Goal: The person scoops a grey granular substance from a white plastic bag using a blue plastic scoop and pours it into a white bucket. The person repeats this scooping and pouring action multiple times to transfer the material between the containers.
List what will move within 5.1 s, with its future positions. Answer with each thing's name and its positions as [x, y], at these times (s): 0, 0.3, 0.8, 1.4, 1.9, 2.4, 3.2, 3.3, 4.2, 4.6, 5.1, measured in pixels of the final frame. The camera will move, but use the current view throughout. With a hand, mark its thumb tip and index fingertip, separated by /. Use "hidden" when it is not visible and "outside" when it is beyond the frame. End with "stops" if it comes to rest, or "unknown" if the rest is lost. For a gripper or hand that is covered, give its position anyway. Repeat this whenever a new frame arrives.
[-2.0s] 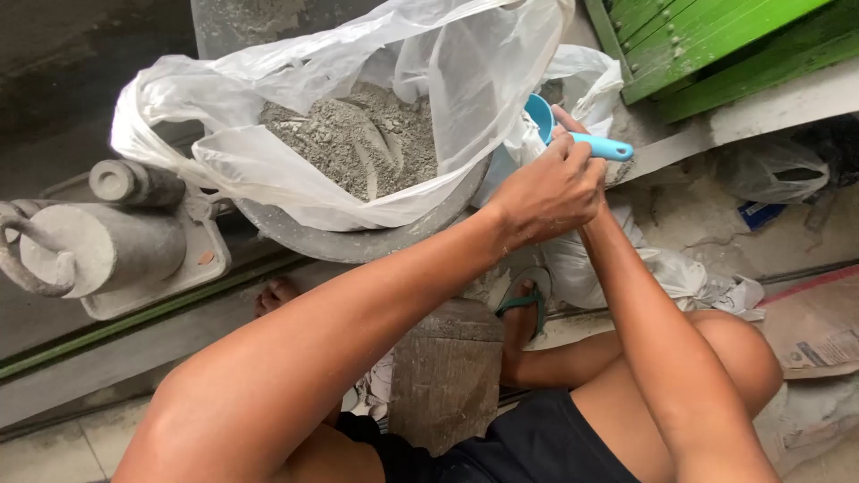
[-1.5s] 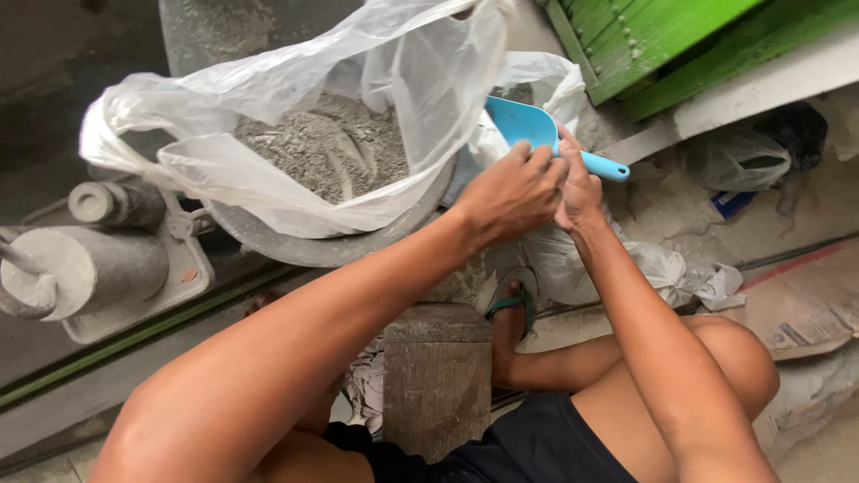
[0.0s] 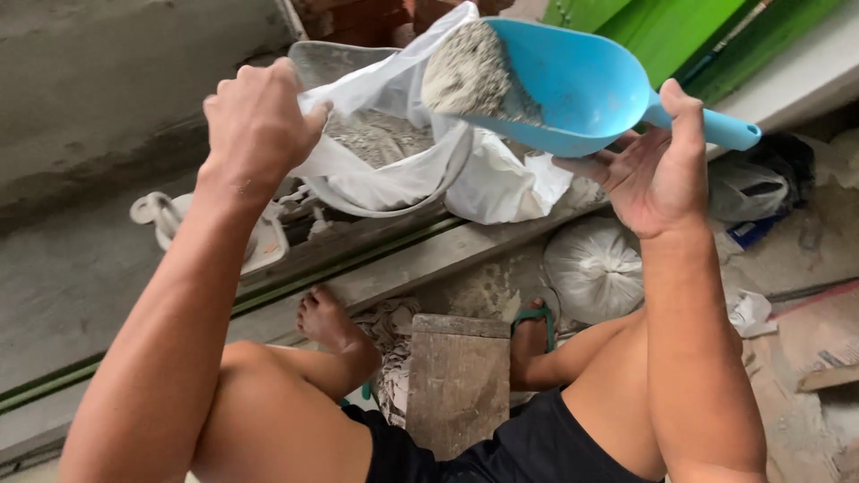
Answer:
blue plastic scoop: [580, 94] [507, 112] [397, 110] [387, 120] [397, 132] [417, 127] [641, 120] [621, 140] [566, 142] [548, 162] [534, 163]
small white plastic bag: [510, 181] [510, 181] [510, 181] [510, 181] [510, 181] [510, 181] [510, 181] [510, 181] [522, 142] [512, 149] [518, 144]
left hand: [330, 105]/[285, 94] [312, 79]/[300, 94] [323, 106]/[282, 101] [258, 73]/[240, 85] [308, 144]/[310, 139] [328, 116]/[318, 113] [559, 158]/[553, 138] [554, 166]/[553, 144] [496, 231]/[484, 220] [508, 204]/[470, 225] [508, 187]/[505, 187]
right hand: [669, 90]/[612, 92] [560, 94]/[532, 92] [398, 113]/[396, 65] [382, 152]/[364, 114] [410, 164]/[380, 133] [423, 158]/[396, 137] [681, 119]/[689, 100] [653, 136]/[658, 120] [573, 139]/[575, 121] [558, 158]/[550, 145] [541, 155]/[539, 146]

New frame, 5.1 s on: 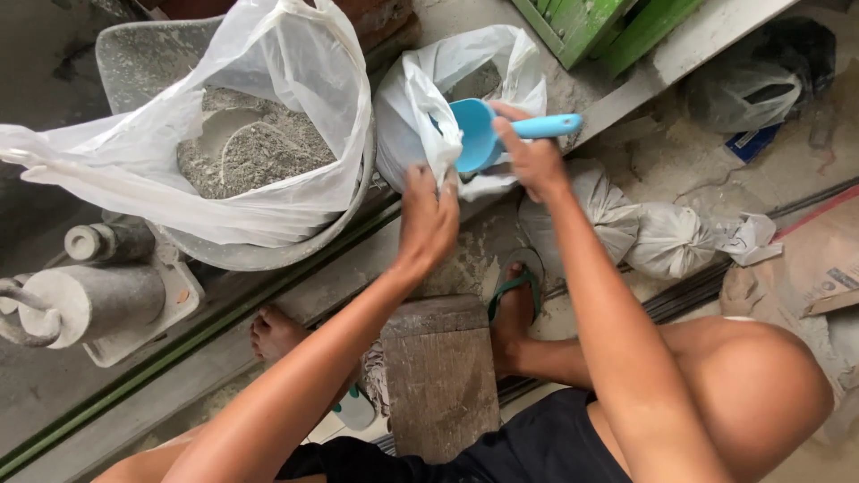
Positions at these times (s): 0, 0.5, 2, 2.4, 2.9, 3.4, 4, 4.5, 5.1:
blue plastic scoop: [486, 131] [475, 135] [536, 65] [389, 136] [259, 175] [225, 184] [265, 159] [262, 179] [267, 178]
small white plastic bag: [459, 114] [453, 102] [366, 300] stops
large translucent plastic bag: [242, 145] [242, 145] [269, 148] [254, 152] [215, 194] [201, 186] [212, 186] [198, 183] [234, 159]
left hand: [453, 179]/[453, 173] [444, 165]/[449, 150] [260, 165]/[255, 143] [90, 166]/[90, 183] [20, 209]/[34, 218] [17, 227]/[4, 214] [51, 197]/[93, 221] outside/[30, 250] outside/[63, 213]
right hand: [492, 122]/[490, 106] [480, 125]/[479, 111] [705, 63]/[633, 38] [456, 120]/[427, 63] [263, 171]/[259, 108] [226, 225]/[202, 137] [291, 178]/[234, 101] [288, 207]/[232, 148] [289, 215]/[240, 179]

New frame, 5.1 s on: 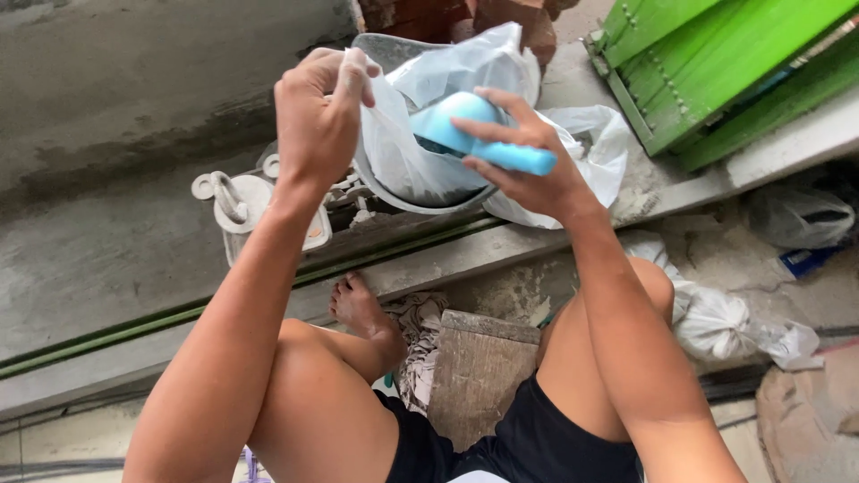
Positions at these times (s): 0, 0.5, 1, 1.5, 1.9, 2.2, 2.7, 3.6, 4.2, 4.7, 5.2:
blue plastic scoop: [470, 130] [610, 80] [661, 150] [597, 173] [632, 161] [609, 162] [645, 125] [616, 148] [598, 164] [606, 208] [601, 202]
small white plastic bag: [580, 164] [580, 164] [579, 167] [578, 153] [576, 151] [570, 150] [560, 158] [558, 159] [558, 163] [554, 166] [541, 178]
left hand: [356, 51]/[372, 105] [453, 44]/[447, 20] [573, 186]/[532, 132] [532, 166]/[541, 165] [528, 169]/[527, 169] [533, 174]/[533, 177] [601, 204]/[588, 182] [626, 210]/[639, 202] [636, 233]/[639, 233] [603, 177]/[633, 148] [577, 159]/[580, 154]
right hand: [468, 161]/[456, 125] [698, 102]/[651, 85] [697, 149]/[711, 133] [607, 171]/[621, 157] [613, 168]/[627, 148] [595, 168]/[602, 146] [652, 125]/[661, 103] [616, 137]/[619, 121] [590, 182]/[582, 160] [580, 220]/[585, 198] [583, 215]/[586, 190]

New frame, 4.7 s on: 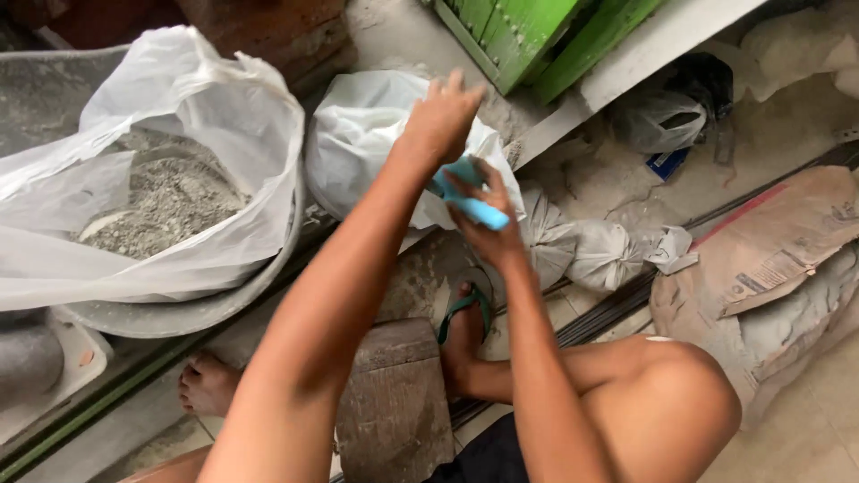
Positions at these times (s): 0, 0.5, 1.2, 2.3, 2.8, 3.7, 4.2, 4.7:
blue plastic scoop: [464, 189] [453, 191] [465, 146] [462, 134] [453, 135] [425, 159] [434, 142] [431, 139]
small white plastic bag: [396, 148] [394, 153] [411, 142] [418, 135] [421, 136] [411, 127] [407, 130] [406, 134]
left hand: [457, 144]/[477, 101] [429, 116]/[431, 110] [479, 37]/[480, 42] [375, 189]/[386, 182] [386, 182]/[392, 181] [387, 175]/[393, 143] [394, 187]/[395, 158] [394, 189]/[393, 156]
right hand: [441, 211]/[438, 184] [439, 211]/[432, 182] [455, 166]/[455, 138] [460, 141]/[461, 111] [452, 142]/[455, 112] [405, 166]/[419, 141] [436, 141]/[439, 121] [429, 135]/[434, 117]

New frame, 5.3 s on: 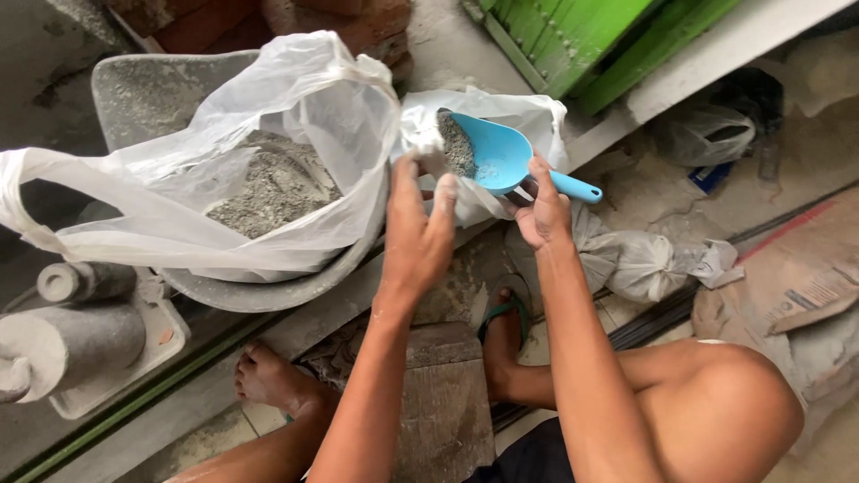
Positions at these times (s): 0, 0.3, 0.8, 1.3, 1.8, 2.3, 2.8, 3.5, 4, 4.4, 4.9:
blue plastic scoop: [503, 156] [527, 152] [613, 101] [588, 55] [459, 137] [356, 171] [255, 198] [285, 226] [285, 161] [261, 175] [271, 222]
small white plastic bag: [481, 150] [481, 164] [475, 208] stops
large translucent plastic bag: [262, 172] [262, 172] [262, 172] [262, 172] [284, 184] [271, 193] [226, 216] [250, 188] [232, 208] [228, 198] [229, 224]
left hand: [446, 178]/[444, 159] [445, 183]/[439, 163] [485, 199]/[426, 157] [272, 36]/[230, 26] [185, 159]/[180, 159] [148, 105]/[133, 132] [74, 144]/[16, 128] [285, 43]/[298, 88] [269, 224]/[233, 201] [200, 271]/[234, 283] [169, 214]/[57, 174]
right hand: [532, 159]/[531, 152] [579, 157]/[569, 147] [699, 115]/[662, 127] [713, 78]/[654, 56] [562, 148]/[527, 115] [394, 172]/[397, 112] [256, 202]/[253, 139] [262, 251]/[238, 202] [299, 204]/[268, 133] [287, 221]/[243, 180] [314, 253]/[257, 219]

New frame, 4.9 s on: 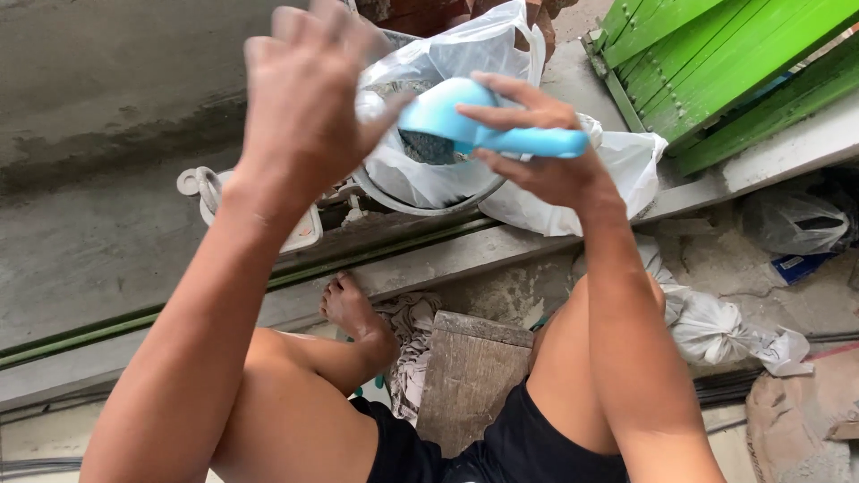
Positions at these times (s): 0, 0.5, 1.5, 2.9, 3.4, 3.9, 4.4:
blue plastic scoop: [464, 121] [451, 111] [490, 84] [590, 163] [580, 148] [565, 175] [582, 163]
small white plastic bag: [591, 181] [591, 181] [591, 181] [618, 151] [657, 122] [654, 129] [674, 128]
left hand: [417, 93]/[378, 50] [359, 102]/[360, 137] [342, 31]/[329, 47] [588, 146]/[596, 152] [607, 132]/[612, 141] [615, 139]/[609, 151] [632, 141]/[622, 155]
right hand: [476, 156]/[463, 111] [461, 135]/[456, 91] [511, 102]/[517, 55] [581, 187]/[577, 163] [561, 166]/[567, 142] [557, 191]/[561, 176] [564, 165]/[569, 148]

